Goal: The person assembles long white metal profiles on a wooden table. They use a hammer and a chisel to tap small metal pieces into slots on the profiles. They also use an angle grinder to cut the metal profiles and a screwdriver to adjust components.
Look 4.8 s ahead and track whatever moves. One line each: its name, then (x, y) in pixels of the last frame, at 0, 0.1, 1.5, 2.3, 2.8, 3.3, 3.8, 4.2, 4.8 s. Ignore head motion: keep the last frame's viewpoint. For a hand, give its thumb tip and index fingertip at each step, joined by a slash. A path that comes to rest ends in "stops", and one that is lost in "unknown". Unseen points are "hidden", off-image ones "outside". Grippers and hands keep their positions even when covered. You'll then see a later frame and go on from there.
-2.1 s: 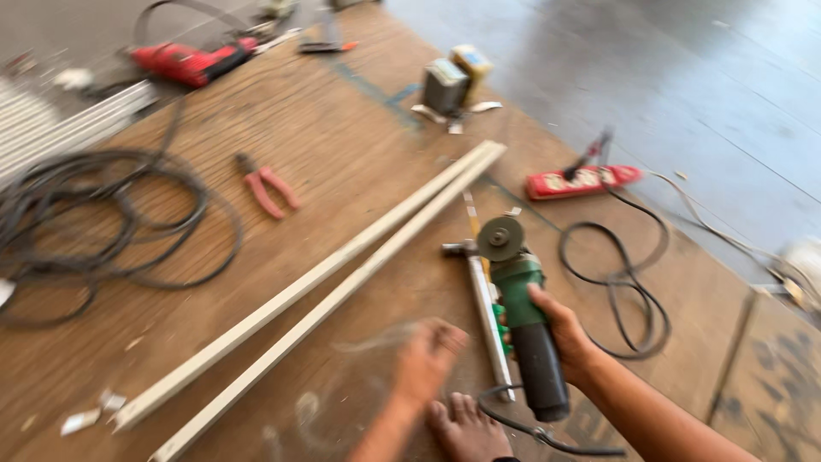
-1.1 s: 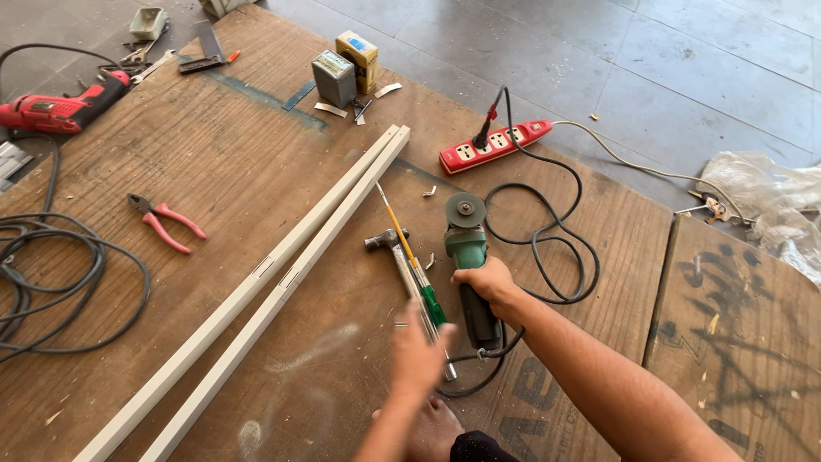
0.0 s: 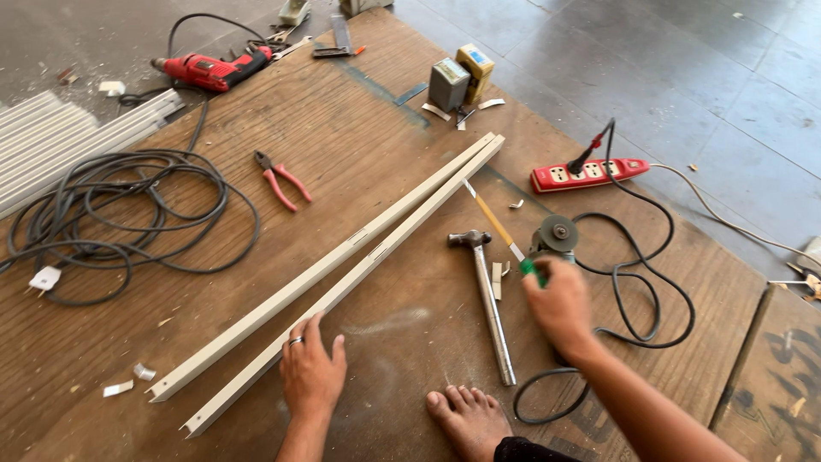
green-handled screwdriver: (511, 244) (516, 219) (396, 203) (376, 188) (376, 189) (381, 188) (380, 189) (382, 188) (367, 240)
ball-peen hammer: (490, 300) (490, 300) (490, 300) (490, 300) (516, 165) (494, 109) (502, 106) (475, 119) (521, 87)
left hand: (340, 339)/(317, 313) (335, 328)/(311, 302) (382, 230)/(357, 191) (395, 174)/(382, 177) (400, 184)/(383, 183) (401, 186)/(386, 186) (402, 184)/(390, 183) (403, 185)/(388, 184) (387, 228)/(373, 219)
right hand: (532, 277)/(537, 267) (484, 346)/(483, 324) (436, 445)/(432, 395) (472, 298)/(499, 278) (435, 422)/(434, 392) (432, 428)/(431, 393) (434, 430)/(431, 393) (437, 424)/(428, 389) (494, 108)/(520, 110)

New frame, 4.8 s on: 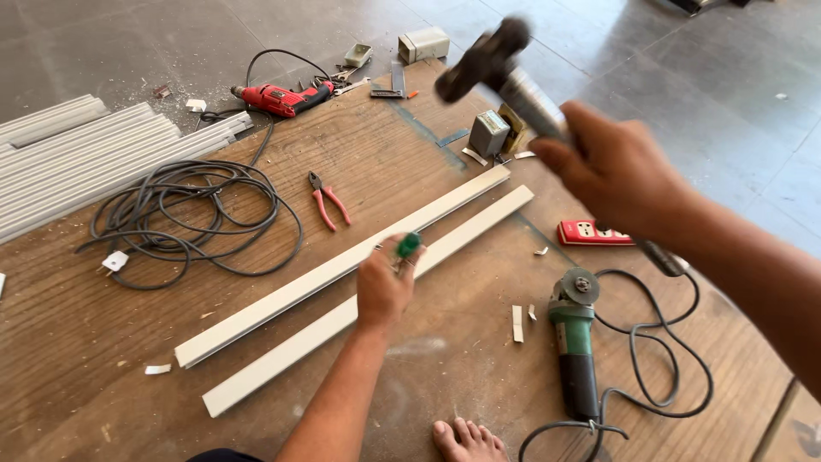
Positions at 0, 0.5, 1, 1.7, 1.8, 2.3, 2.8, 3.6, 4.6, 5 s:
green-handled screwdriver: (402, 254) (318, 332) (313, 350) (400, 225) (399, 228) (401, 225) (401, 222) (407, 218) (406, 223) (400, 225)
ball-peen hammer: (559, 132) (510, 242) (502, 265) (523, 270) (525, 271) (524, 278) (523, 281) (505, 162) (474, 192) (482, 183)
long white metal profile: (421, 262) (393, 279) stops
left hand: (424, 243)/(411, 234) (383, 305)/(366, 289) (364, 317)/(357, 306) (410, 213)/(403, 200) (408, 215)/(401, 202) (416, 214)/(390, 199) (419, 210)/(392, 194) (430, 212)/(408, 214) (430, 223)/(411, 217) (421, 218)/(404, 217)
right hand: (534, 147)/(556, 152) (485, 248)/(490, 252) (482, 271)/(492, 281) (497, 266)/(508, 281) (499, 267)/(508, 280) (498, 273)/(508, 284) (496, 275)/(508, 286) (497, 195)/(517, 188) (467, 207)/(495, 207) (471, 195)/(492, 196)

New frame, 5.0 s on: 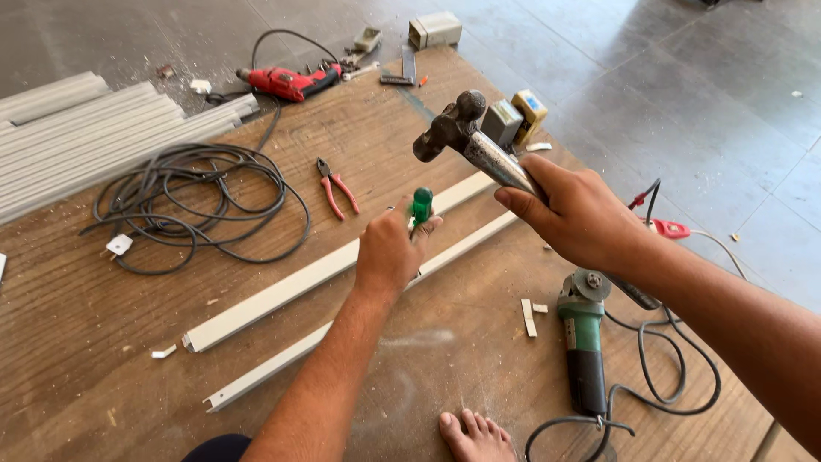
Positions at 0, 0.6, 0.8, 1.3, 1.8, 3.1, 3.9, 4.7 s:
green-handled screwdriver: (417, 222) (417, 219) (391, 204) (290, 298) (291, 314) (399, 212) (406, 211) (423, 204)
ball-peen hammer: (532, 187) (521, 191) (542, 194) (501, 282) (500, 280) (517, 278) (516, 281) (531, 181)
long white metal profile: (351, 254) (351, 254) (351, 254) (370, 236) (387, 259) (405, 263) stops
left hand: (440, 216)/(421, 214) (438, 213)/(421, 214) (406, 171)/(393, 176) (341, 264)/(333, 249) (345, 288)/(350, 274) (415, 196)/(400, 186) (424, 197)/(409, 188) (448, 204)/(432, 205)
right hand: (499, 195)/(518, 196) (493, 209)/(520, 211) (512, 200)/(528, 207) (478, 255)/(483, 275) (478, 254)/(485, 272) (493, 249)/(497, 268) (492, 254)/(497, 273) (515, 196)/(539, 198)

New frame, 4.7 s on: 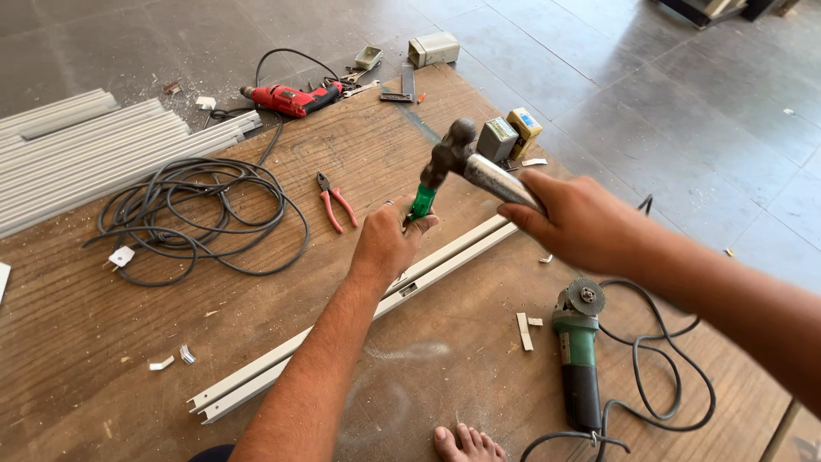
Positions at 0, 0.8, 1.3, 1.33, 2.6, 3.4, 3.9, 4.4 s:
green-handled screwdriver: (414, 218) (397, 226) (387, 226) (387, 227) (374, 238) (364, 236) (462, 293) (436, 369)
ball-peen hammer: (518, 196) (578, 126) (612, 117) (605, 118) (480, 217) (488, 214) (508, 354) (503, 359)
left hand: (439, 218)/(424, 219) (436, 223)/(423, 221) (433, 222)/(422, 219) (433, 223)/(422, 220) (426, 234)/(417, 229) (421, 229)/(413, 227) (474, 304)/(452, 286) (369, 319)/(358, 299)
right hand: (502, 211)/(526, 213) (431, 459)/(433, 421) (421, 461)/(441, 417) (434, 421)/(454, 383) (478, 238)/(512, 233) (482, 237)/(512, 238) (489, 332)/(495, 347) (469, 305)/(480, 304)

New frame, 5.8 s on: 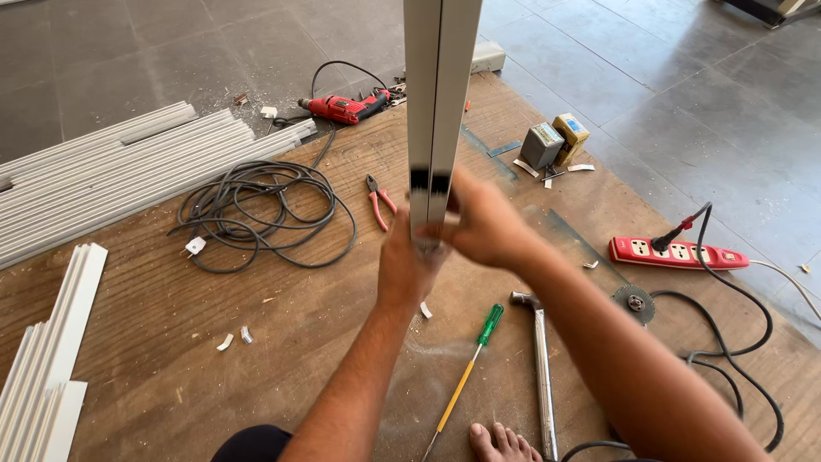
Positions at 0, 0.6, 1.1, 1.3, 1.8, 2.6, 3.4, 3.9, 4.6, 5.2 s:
green-handled screwdriver: (468, 368) (468, 368) (468, 368) (468, 368) (468, 368) (468, 368) (468, 368) (468, 368) (468, 368) (582, 308)
long white metal profile: (419, 160) (451, 165) (434, 217) (443, 268) (430, 286) (425, 290) (441, 283) (427, 290) stops
long white metal profile: (444, 160) (466, 167) (442, 222) (451, 274) (449, 294) (444, 296) (458, 289) (458, 291) (447, 292) (447, 292)
left hand: (453, 244)/(426, 216) (462, 254)/(445, 224) (434, 320)/(408, 295) (441, 356)/(419, 338) (428, 360)/(424, 372) (437, 377)/(438, 382) (452, 372)/(427, 346) (444, 381)/(444, 379) (448, 385)/(438, 380) (442, 363)/(431, 364)
right hand: (420, 235)/(418, 183) (445, 231)/(449, 188) (422, 272)/(418, 240) (431, 309)/(429, 297) (453, 305)/(449, 332) (447, 356)/(450, 349) (448, 344)/(421, 343) (449, 329)/(449, 327) (449, 332)/(446, 325) (562, 327)/(549, 311)

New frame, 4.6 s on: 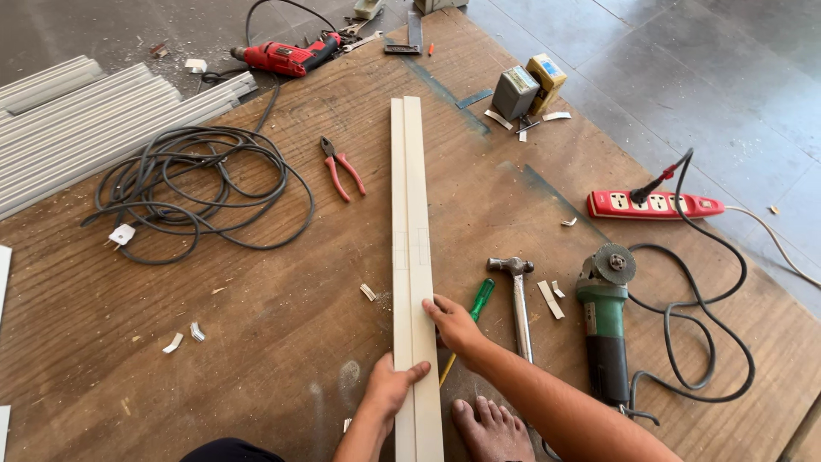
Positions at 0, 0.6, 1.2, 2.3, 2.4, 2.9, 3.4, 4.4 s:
green angle grinder: (604, 322) (604, 322) (604, 322) (604, 322) (604, 322) (604, 322) (604, 322) (623, 311)
green-handled screwdriver: (470, 321) (569, 287) (609, 331) stops
long white metal profile: (402, 269) (392, 267) (421, 249) (425, 240) (426, 241) (432, 250) (440, 263) (445, 258)
long white metal profile: (421, 267) (420, 266) (442, 250) (450, 238) (451, 239) (456, 249) (463, 261) (467, 255)
left hand: (429, 362)/(417, 356) (420, 342)/(409, 341) (457, 322)/(426, 316) (483, 343)/(458, 286) (483, 345)/(459, 289) (485, 364)/(466, 308) (495, 393)/(475, 332) (540, 368)/(513, 331)
right hand: (425, 307)/(422, 299) (545, 295)/(530, 279) (510, 351)/(515, 328) (509, 403)/(541, 427) (510, 405)/(543, 432) (500, 370)/(513, 357) (505, 397)/(524, 382) (591, 310)/(595, 319)

